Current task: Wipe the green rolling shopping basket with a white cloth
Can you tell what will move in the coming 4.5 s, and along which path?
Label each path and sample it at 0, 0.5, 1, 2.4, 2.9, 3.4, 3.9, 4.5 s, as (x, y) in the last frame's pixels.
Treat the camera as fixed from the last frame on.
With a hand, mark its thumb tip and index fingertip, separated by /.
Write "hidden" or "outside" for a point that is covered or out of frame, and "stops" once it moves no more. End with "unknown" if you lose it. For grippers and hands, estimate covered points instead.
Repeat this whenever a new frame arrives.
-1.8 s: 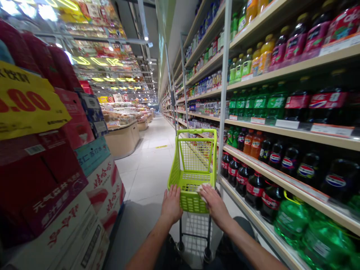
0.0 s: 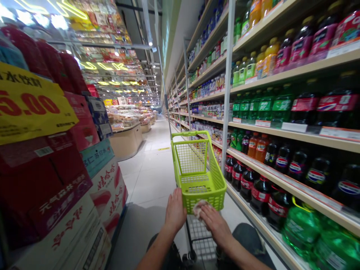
white cloth: (200, 208) (221, 200) (214, 207) (206, 205) (194, 201) (195, 191) (199, 187) (200, 188)
right hand: (208, 215)/(198, 209) (230, 212)/(220, 201) (226, 215)/(214, 200) (206, 213)/(197, 208) (193, 214)/(188, 209) (198, 195)/(193, 191) (197, 194)/(192, 190) (201, 196)/(195, 191)

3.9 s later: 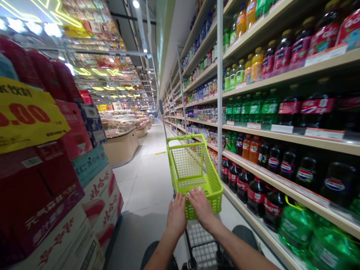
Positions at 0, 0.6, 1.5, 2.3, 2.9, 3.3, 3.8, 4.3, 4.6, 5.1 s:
white cloth: (195, 192) (196, 193) (200, 191) (211, 190) (208, 191) (211, 187) (209, 187) (216, 190) (194, 195) (195, 195)
left hand: (179, 212)/(185, 196) (180, 212)/(185, 196) (182, 215)/(185, 195) (181, 214)/(186, 197) (186, 213)/(188, 197) stops
right hand: (193, 200)/(187, 195) (197, 201)/(191, 197) (204, 200)/(195, 193) (214, 199)/(204, 188) (215, 199)/(205, 190) (217, 197)/(207, 186) (215, 196)/(206, 186) (221, 196)/(210, 187) (206, 203)/(194, 195) (205, 205)/(193, 196)

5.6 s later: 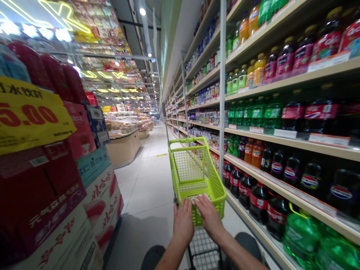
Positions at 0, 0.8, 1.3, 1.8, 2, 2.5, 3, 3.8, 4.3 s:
green rolling shopping basket: (196, 181) (195, 182) (195, 182) (195, 182) (195, 182) (195, 183) (189, 184) (173, 192) (168, 196)
white cloth: (196, 199) (215, 193) (211, 196) (210, 198) (194, 201) (210, 198) (221, 190) (215, 196) (212, 193)
left hand: (188, 218)/(191, 201) (191, 219)/(192, 202) (189, 219)/(192, 202) (186, 219)/(188, 200) (185, 218)/(188, 201) (188, 218)/(191, 205) (209, 220)/(210, 206) (178, 211)/(181, 191) (189, 213)/(189, 192)
right hand: (207, 211)/(194, 200) (221, 201)/(212, 190) (218, 205)/(208, 194) (217, 206)/(206, 195) (205, 212)/(192, 201) (218, 207)/(208, 195) (229, 197)/(218, 189) (222, 205)/(212, 195) (217, 203)/(207, 191)

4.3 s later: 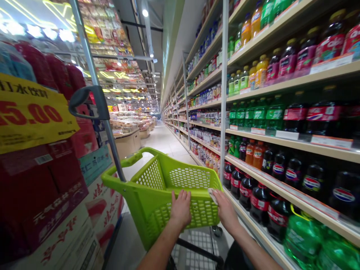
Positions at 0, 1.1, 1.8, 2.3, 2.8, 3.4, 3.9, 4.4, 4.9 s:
green rolling shopping basket: (169, 197) (168, 197) (169, 196) (170, 194) (171, 196) (176, 194) stops
white cloth: (213, 194) (206, 194) (207, 190) (206, 191) (206, 188) (193, 190) (170, 188) (159, 183) (180, 189)
left hand: (190, 213)/(190, 192) (192, 213)/(191, 192) (177, 208)/(177, 191) (165, 203)/(165, 189) (170, 204)/(171, 190) (179, 203)/(178, 188) (159, 198)/(162, 186) (149, 191)/(153, 176) (157, 194)/(162, 182)
right hand: (218, 204)/(208, 192) (216, 204)/(206, 191) (210, 201)/(202, 187) (212, 200)/(203, 188) (211, 197)/(202, 185) (200, 197)/(191, 186) (180, 197)/(170, 185) (154, 192)/(149, 183) (183, 194)/(175, 185)

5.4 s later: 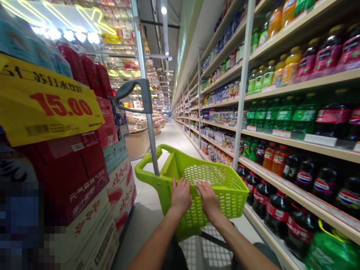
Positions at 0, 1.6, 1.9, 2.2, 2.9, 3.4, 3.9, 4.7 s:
white cloth: (200, 185) (226, 188) (244, 190) (219, 188) (243, 195) (239, 189) (227, 192) (237, 197)
left hand: (188, 193)/(190, 184) (199, 199)/(200, 185) (200, 199)/(200, 185) (204, 204)/(205, 187) unknown
right hand: (208, 195)/(198, 183) (233, 197)/(222, 186) (247, 198)/(238, 187) (231, 197)/(221, 187) (251, 211)/(241, 200) (238, 197)/(241, 185) (232, 200)/(229, 187) (244, 205)/(236, 194)

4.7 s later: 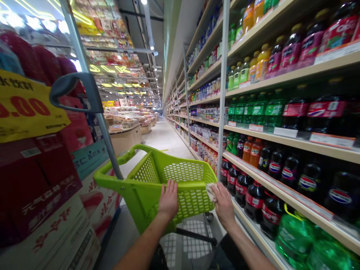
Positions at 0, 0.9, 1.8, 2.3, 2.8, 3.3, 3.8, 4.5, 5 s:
green rolling shopping basket: (160, 191) (159, 191) (156, 194) (159, 195) (159, 191) (158, 183) (155, 191) (157, 190) (157, 185)
white cloth: (211, 192) (176, 197) (151, 205) (124, 194) (128, 189) (152, 185) (170, 189) (189, 200) (198, 197)
left hand: (176, 201)/(177, 184) (160, 208)/(165, 188) (133, 216)/(139, 194) (113, 219)/(119, 197) (115, 209)/(122, 186) (139, 197)/(147, 182) (159, 203)/(163, 186) (175, 203)/(177, 185) (177, 201)/(181, 186)
right hand: (217, 200)/(211, 189) (184, 203)/(175, 195) (156, 206)/(149, 201) (131, 201)/(125, 194) (131, 197)/(126, 193) (157, 183)/(150, 180) (177, 198)/(170, 192) (195, 203)/(187, 195) (205, 203)/(197, 195)

